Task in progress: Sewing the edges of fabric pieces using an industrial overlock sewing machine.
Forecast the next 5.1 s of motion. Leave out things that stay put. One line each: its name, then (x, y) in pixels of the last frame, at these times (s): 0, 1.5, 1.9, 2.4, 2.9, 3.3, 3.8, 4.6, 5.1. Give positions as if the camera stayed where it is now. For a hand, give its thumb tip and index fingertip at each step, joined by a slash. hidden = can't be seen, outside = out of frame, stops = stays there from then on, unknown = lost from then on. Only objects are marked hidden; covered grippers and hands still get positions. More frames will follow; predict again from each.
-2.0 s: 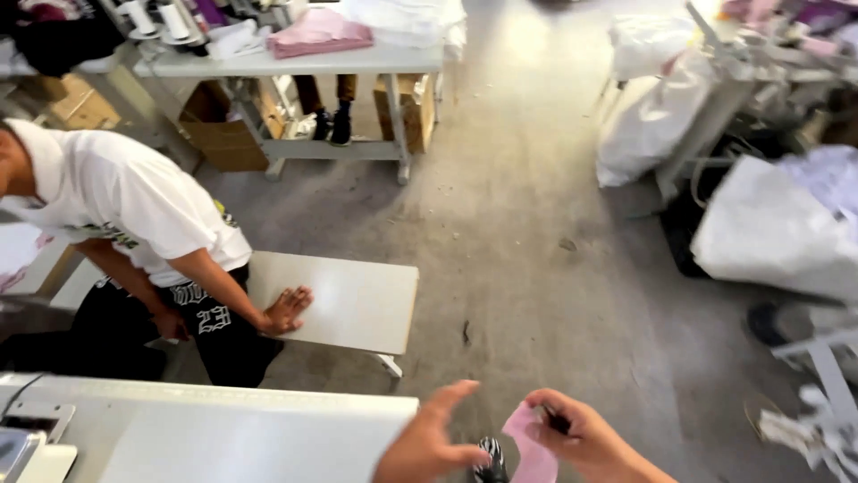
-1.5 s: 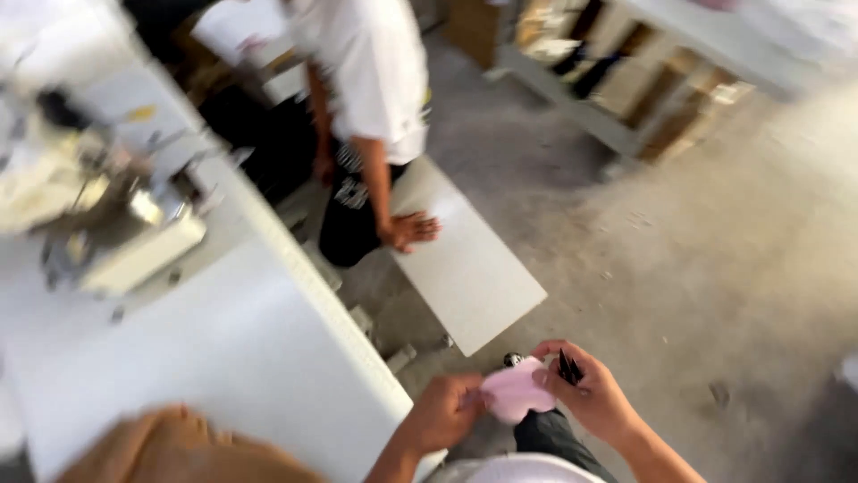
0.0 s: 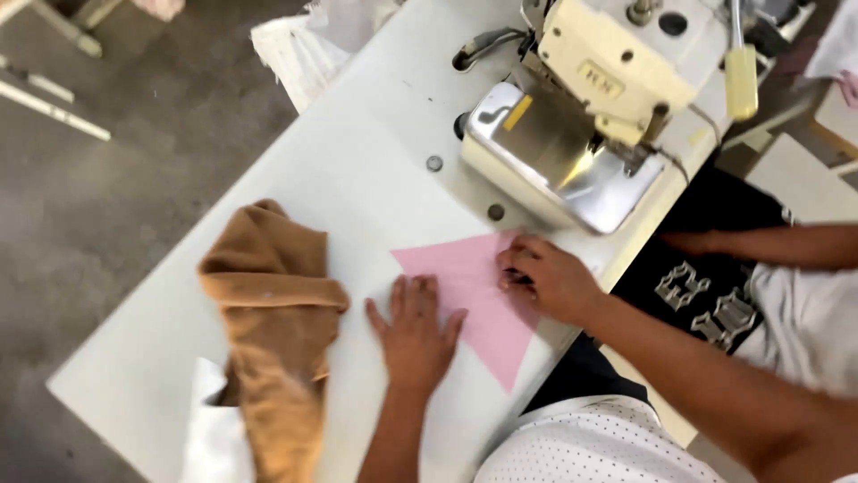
pink fabric piece: (480, 295) (510, 291) (510, 295) (542, 306) (646, 215) (643, 219) (641, 221) (630, 206) (650, 206)
dark thread snips: (516, 278) (571, 271) (567, 271) (586, 292) (709, 202) (670, 202) (674, 202) (678, 202) (685, 216)
left hand: (463, 313)/(431, 280) (438, 323)/(435, 323) (448, 336)/(439, 338) (476, 345)/(476, 349) (624, 174)/(626, 169) (631, 170)/(627, 167) (588, 159)/(587, 182) (552, 162)/(560, 165) (685, 219)/(663, 198)
right hand: (510, 289)/(502, 260) (561, 285)/(553, 259) (561, 281)/(557, 261) (588, 299)/(571, 277) (677, 218)/(669, 195) (647, 216)/(641, 222) (652, 217)/(648, 217) (658, 216)/(636, 206) (659, 232)/(636, 233)

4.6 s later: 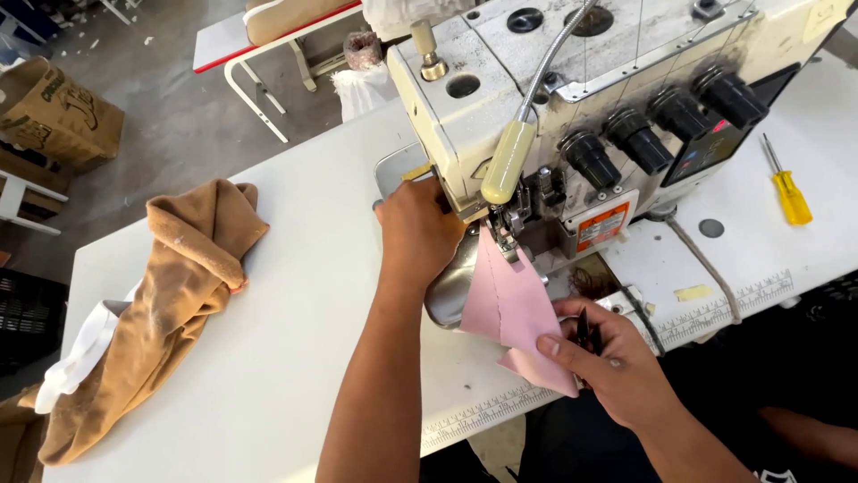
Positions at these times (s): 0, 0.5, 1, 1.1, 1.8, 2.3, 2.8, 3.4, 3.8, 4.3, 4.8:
pink fabric piece: (512, 309) (527, 316) (520, 304) (518, 301) (472, 259) (434, 194) (431, 183) (426, 288) (432, 296) (420, 300) (427, 320)
dark thread snips: (586, 338) (603, 366) (601, 353) (601, 352) (585, 285) (621, 305) (616, 310) (616, 309) (619, 309) (594, 323) (606, 334)
left hand: (436, 222)/(431, 223) (524, 335)/(494, 292) (519, 317)/(483, 277) (519, 315)/(479, 272) (484, 248)/(432, 179) (442, 192)/(393, 152) (418, 162)/(371, 125) (364, 259)/(345, 224) (386, 291)/(387, 300) (366, 305)/(372, 311) (411, 371)/(414, 376)
right hand: (547, 339)/(539, 321) (553, 366)/(541, 360) (551, 355)/(541, 347) (551, 354)/(543, 346) (531, 275)/(564, 281) (581, 285)/(594, 287) (584, 300)/(580, 296) (582, 310)/(579, 301) (585, 308)/(583, 299) (577, 324)/(579, 295) (599, 324)/(588, 294)

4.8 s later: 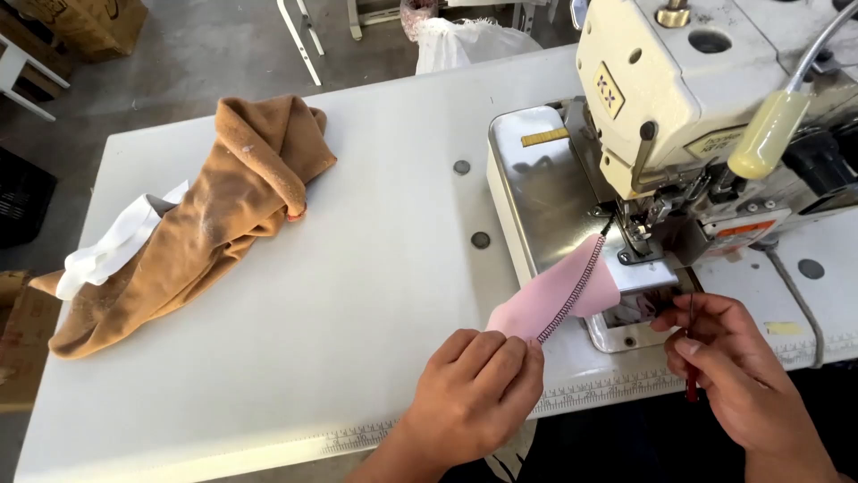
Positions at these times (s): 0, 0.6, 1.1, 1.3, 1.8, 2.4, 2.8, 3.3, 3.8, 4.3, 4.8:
pink fabric piece: (560, 295) (547, 282) (515, 272) (501, 279) (511, 305) (566, 465) (534, 403) (516, 401) (500, 356) (415, 318) (415, 318)
dark thread snips: (692, 352) (681, 268) (627, 250) (611, 236) (573, 234) (597, 385) (615, 376) (619, 364) (608, 420) (556, 352) (570, 353)
long white fabric piece: (110, 247) (110, 247) (110, 247) (110, 247) (110, 247) (110, 247) (110, 247) (110, 247) (110, 247) (110, 247) (97, 224)
left hand: (529, 345)/(534, 352) (478, 277)/(489, 282) (445, 253)/(451, 260) (430, 265)/(436, 271) (449, 303)/(454, 307) (512, 397)/(513, 398) (493, 384)/(487, 404) (469, 370)/(462, 395) (431, 377)/(441, 393) (339, 252)/(332, 223) (49, 239)/(76, 253)
right hand: (687, 340)/(677, 308) (669, 299)/(671, 230) (651, 280)/(645, 232) (632, 275)/(623, 226) (602, 269)/(588, 218) (554, 418)/(552, 414) (572, 392)/(587, 417) (579, 386)/(583, 410) (574, 347)/(564, 360) (518, 347)/(519, 317) (538, 352)/(537, 340)

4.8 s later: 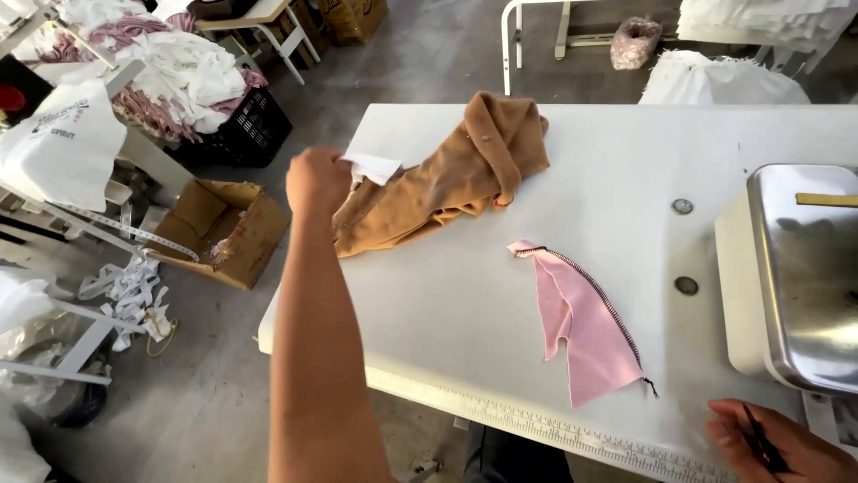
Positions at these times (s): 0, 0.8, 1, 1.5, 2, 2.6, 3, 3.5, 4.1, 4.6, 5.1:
dark thread snips: (761, 443) (769, 443) (795, 446) outside outside outside outside (841, 447) outside outside outside
long white fabric piece: (369, 166) (547, 223) (606, 261) (705, 478) (731, 443) (802, 428) (823, 431) (739, 436) (713, 425) (777, 443) (839, 435)
left hand: (338, 168)/(348, 183) (532, 180)/(498, 181) (585, 224)/(591, 234) (722, 432)/(774, 445) (720, 409)/(710, 412) (735, 358)/(736, 365) (759, 438)/(760, 401) (658, 403)/(650, 406) (643, 391)/(654, 378) (804, 345)/(802, 349) outside
right hand: (717, 424)/(715, 412) (746, 421)/(712, 412) (746, 413)/(731, 396) (784, 469)/(777, 385) (797, 458)/(788, 460) outside outside (824, 457)/(849, 427) outside/(763, 476) outside (815, 444)/(826, 442)

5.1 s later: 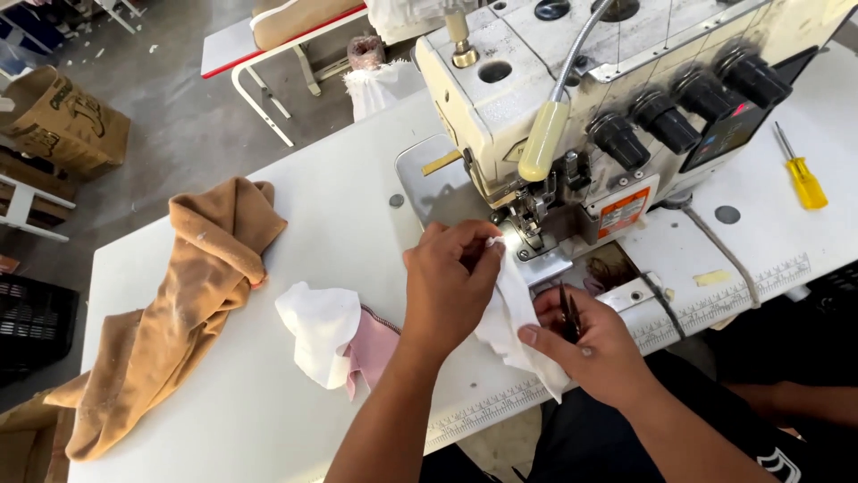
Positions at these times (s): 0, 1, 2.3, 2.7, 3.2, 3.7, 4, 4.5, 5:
dark thread snips: (568, 319) (637, 311) (621, 319) (633, 344) (625, 328) (621, 316) (619, 311) (623, 292) (621, 275)
long white fabric piece: (516, 322) (553, 312) (561, 295) (556, 309) (551, 306) (539, 294) (515, 256) (501, 235) (490, 221)
left hand: (496, 247)/(500, 244) (526, 277)/(513, 240) (554, 305)/(532, 263) (576, 339)/(537, 278) (564, 321)/(525, 265) (561, 302)/(508, 242) (585, 325)/(552, 277) (550, 301)/(527, 259) (535, 273)/(522, 241)
right hand: (524, 331)/(535, 322) (590, 329)/(591, 328) (575, 332)/(574, 320) (580, 353)/(581, 362) (575, 340)/(577, 348) (573, 332)/(576, 325) (570, 329)/(571, 320) (566, 309)/(576, 294) (564, 286)/(581, 268)

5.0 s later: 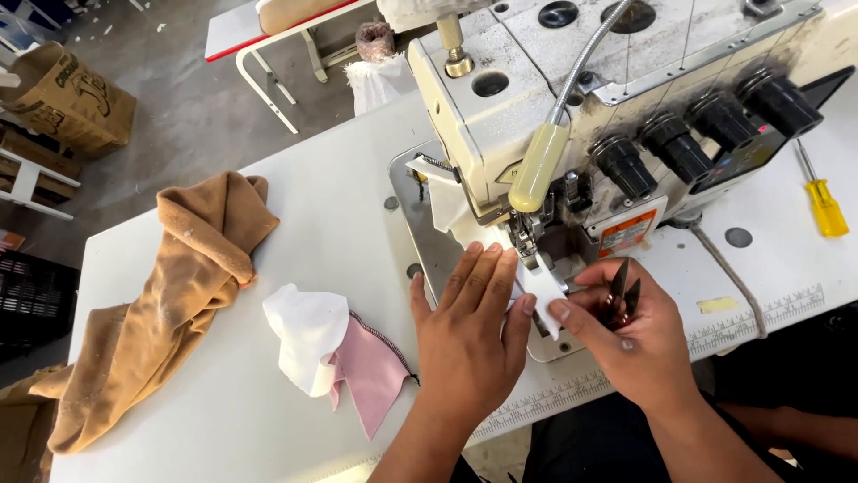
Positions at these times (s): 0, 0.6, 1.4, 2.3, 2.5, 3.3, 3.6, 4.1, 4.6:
dark thread snips: (619, 298) (617, 283) (608, 315) (520, 248) (511, 246) (548, 357) (501, 349) (516, 328) (514, 342)
long white fabric piece: (483, 235) (478, 220) (435, 151) (457, 259) (435, 258) (446, 368) (440, 425) (439, 382) (440, 382)
left hand: (526, 295)/(515, 259) (522, 273)/(500, 240) (468, 193)/(457, 157) (406, 295)/(416, 310) (383, 305)/(396, 308) (426, 377)/(419, 389) (442, 406)/(444, 392) (402, 392)/(397, 419) (415, 389)/(415, 398)
right hand: (558, 306)/(578, 288) (555, 279)/(580, 277) (562, 318)/(566, 315) (566, 289)/(536, 225) (565, 288)/(529, 229) (478, 403)/(484, 297) (458, 375)/(462, 380) (474, 354)/(504, 388) (470, 348)/(509, 368)

